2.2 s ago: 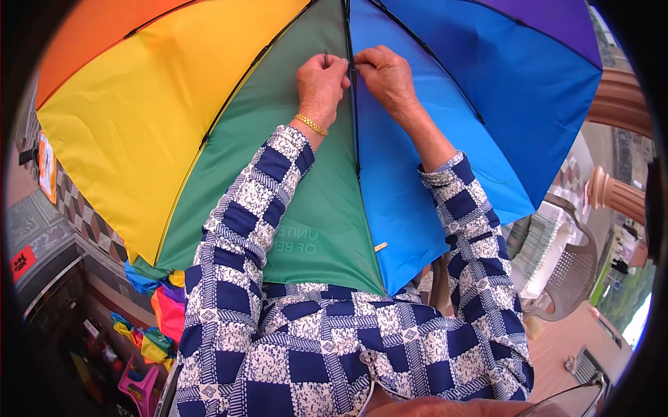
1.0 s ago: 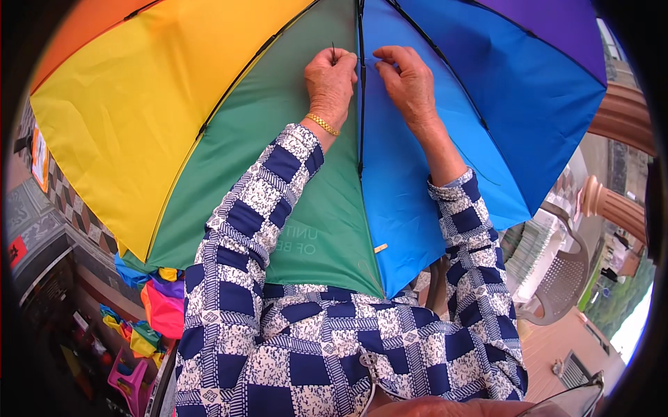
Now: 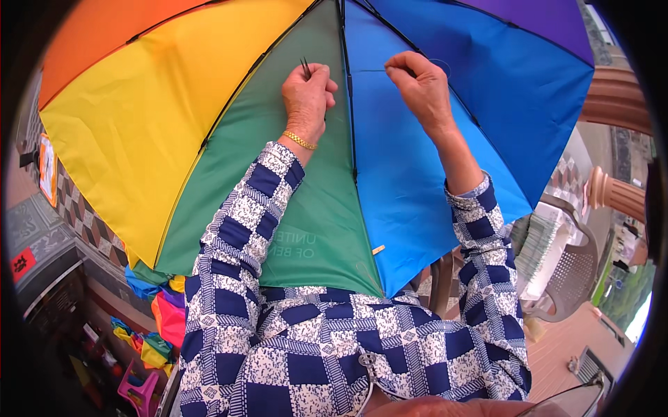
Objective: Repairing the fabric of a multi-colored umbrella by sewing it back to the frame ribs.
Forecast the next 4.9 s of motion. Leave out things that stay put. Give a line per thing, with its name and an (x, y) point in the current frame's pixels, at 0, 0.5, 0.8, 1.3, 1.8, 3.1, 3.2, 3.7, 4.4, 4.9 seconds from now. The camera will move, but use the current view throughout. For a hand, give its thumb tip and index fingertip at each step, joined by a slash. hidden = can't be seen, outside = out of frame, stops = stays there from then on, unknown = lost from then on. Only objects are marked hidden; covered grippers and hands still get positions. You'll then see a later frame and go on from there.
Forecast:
small black thread snips: (307, 71) (308, 70) (310, 69) (319, 65) (307, 74) (309, 72) (310, 73) (311, 72) (324, 70) (331, 67)
sewing needle with thread: (383, 70) (355, 73) (352, 75) (347, 71) (337, 68) (335, 67) (335, 67) (335, 67) (350, 71) (362, 59)
left hand: (327, 67)/(327, 71) (327, 67)/(327, 71) (329, 67)/(330, 71) (336, 63)/(338, 69) (323, 66)/(326, 73) (324, 65)/(326, 74) (324, 65)/(326, 74) (325, 65)/(328, 74) (336, 67)/(339, 75) (339, 65)/(340, 73)
right hand: (392, 69)/(388, 64) (364, 73)/(361, 72) (361, 70)/(356, 70) (356, 70)/(353, 65) (364, 81)/(361, 75) (369, 89)/(369, 84) (369, 88)/(369, 84) (368, 89)/(366, 85) (367, 90)/(364, 85) (376, 66)/(373, 59)

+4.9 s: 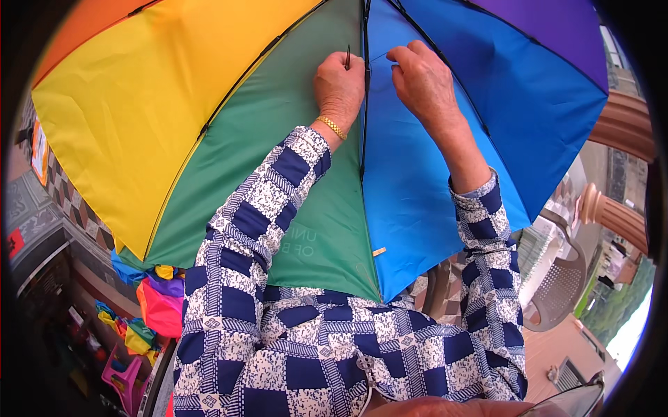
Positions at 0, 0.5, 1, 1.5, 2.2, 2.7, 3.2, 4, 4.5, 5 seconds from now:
rainbow umbrella: (350, 120) (349, 122) (347, 123) (353, 102) (350, 91) (350, 86) (346, 87) (348, 98) (346, 103) (351, 106)
small black thread snips: (348, 59) (346, 60) (338, 56) (364, 58) (375, 14) (405, 49) (378, 16) (351, 41) (361, 50) (368, 31)
sewing needle with thread: (383, 56) (383, 70) (395, 64) (566, 112) (382, 83) (352, 89) (365, 52) (520, 108) (571, 121) (452, 95)
left hand: (357, 59)/(356, 67) (358, 61)/(359, 69) (358, 57)/(357, 65) (379, 59)/(364, 49) (395, 32)/(389, 32) (405, 52)/(398, 46) (396, 27)/(388, 27) (367, 54)/(349, 56) (365, 61)/(357, 51) (383, 48)/(373, 41)
right hand: (397, 65)/(394, 58) (389, 81)/(387, 76) (405, 63)/(400, 64) (567, 112)/(567, 115) (388, 96)/(384, 90) (357, 98)/(358, 89) (363, 56)/(363, 47) (518, 111)/(516, 107) (568, 123)/(567, 123) (462, 99)/(457, 86)

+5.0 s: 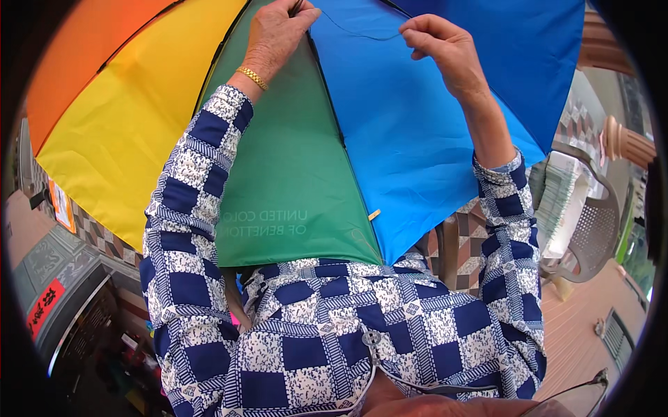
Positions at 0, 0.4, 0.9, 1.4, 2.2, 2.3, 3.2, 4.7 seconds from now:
rainbow umbrella: (308, 78) (307, 83) (306, 85) (302, 90) (305, 82) (307, 71) (302, 66) (320, 42)
small black thread snips: (296, 7) (302, 11) (304, 19) (306, 25) (309, 33) (310, 36) (303, 38) outside
sewing needle with thread: (401, 33) (317, 36) (317, 20) (438, 27) (573, 59) (581, 71) (592, 108) (333, 160)
left hand: (316, 17)/(307, 14) (327, 12)/(314, 15) (306, 7)/(300, 13) (315, 27)/(305, 25) (315, 38)/(302, 28) (319, 38)/(306, 30) (303, 50)/(290, 46) outside
right hand: (411, 34)/(403, 24) (312, 36)/(309, 28) (325, 14)/(325, 15) (450, 25)/(439, 26) (589, 73)/(584, 69) (593, 83)/(587, 76) (593, 115)/(588, 106) (334, 162)/(328, 168)

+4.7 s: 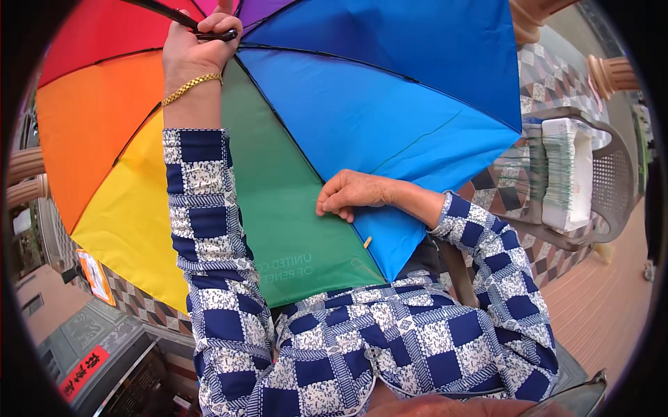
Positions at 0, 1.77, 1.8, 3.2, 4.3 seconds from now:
rainbow umbrella: (277, 109) (194, 41) (190, 51) (271, 139) (194, 385)
left hand: (190, 10)/outside outside outside (325, 215)/(324, 191) (177, 381)/(178, 374)
right hand: (323, 208)/(321, 214) (429, 190)/(411, 179) (445, 166)/(426, 156) outside (293, 46)/(288, 48)

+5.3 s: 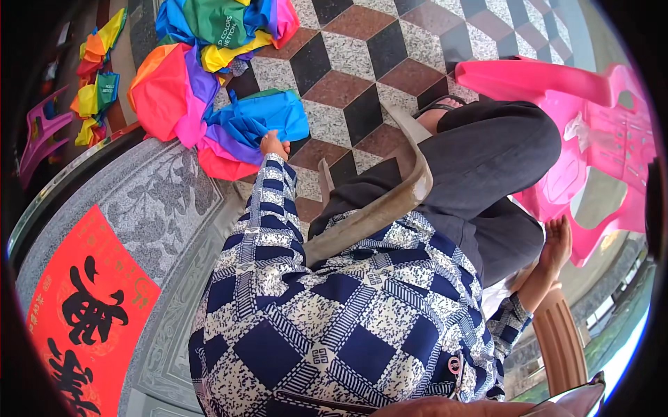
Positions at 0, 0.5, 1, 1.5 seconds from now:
rainbow umbrella: (252, 132) (229, 142) (210, 161) outside
left hand: (272, 134)/(275, 138) (249, 131)/(254, 135) (226, 128)/(225, 128) outside
right hand: (564, 221)/(562, 211) (548, 214)/(544, 206) (532, 194)/(528, 186) (531, 210)/(528, 200)

